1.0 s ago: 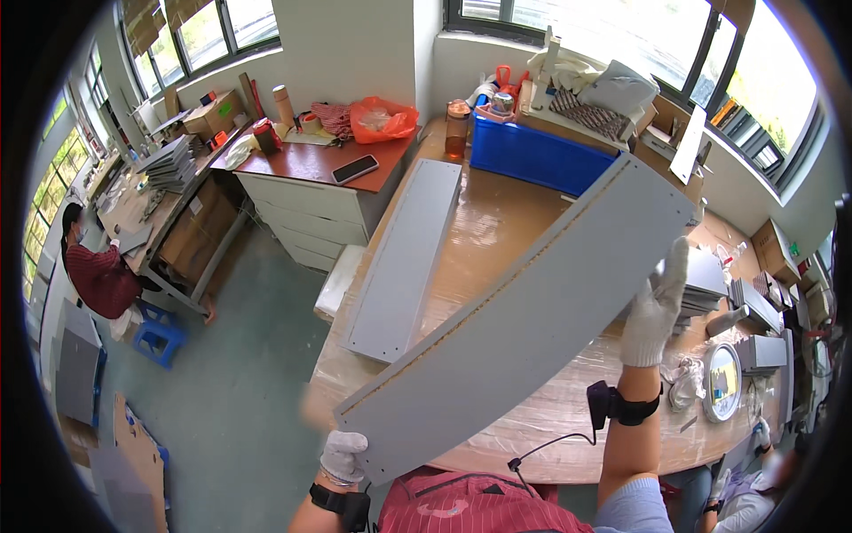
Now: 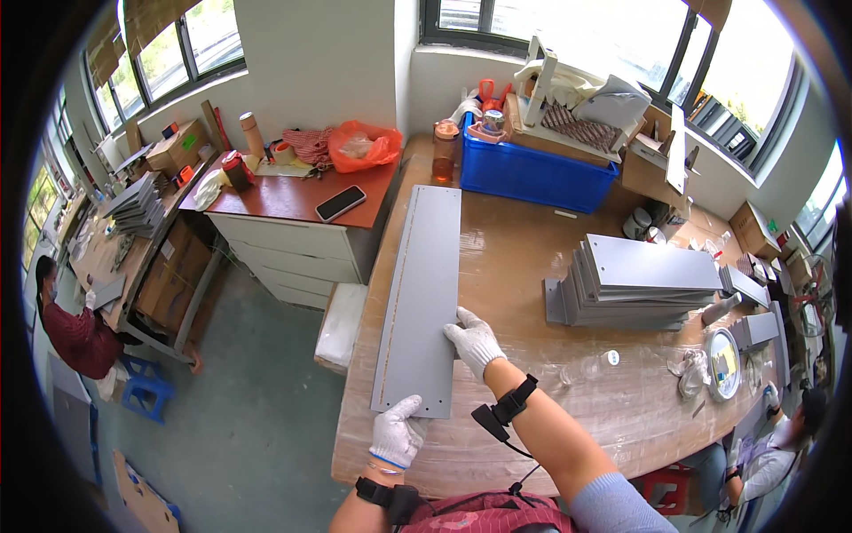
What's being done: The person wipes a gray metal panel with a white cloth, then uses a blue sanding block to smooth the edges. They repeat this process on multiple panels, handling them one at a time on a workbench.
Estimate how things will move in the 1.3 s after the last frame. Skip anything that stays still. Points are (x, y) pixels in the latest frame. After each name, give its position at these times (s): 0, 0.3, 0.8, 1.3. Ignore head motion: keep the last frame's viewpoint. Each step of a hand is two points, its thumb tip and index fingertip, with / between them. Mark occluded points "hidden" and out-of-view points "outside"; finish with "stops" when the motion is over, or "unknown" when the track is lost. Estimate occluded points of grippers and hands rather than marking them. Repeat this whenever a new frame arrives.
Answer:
left hand: (414, 398)/(417, 386) (403, 413)/(412, 413) (470, 411)/(499, 407) (610, 435)/(619, 428)
right hand: (447, 328)/(449, 314) (446, 330)/(447, 319) (493, 403)/(479, 410) (610, 412)/(600, 419)

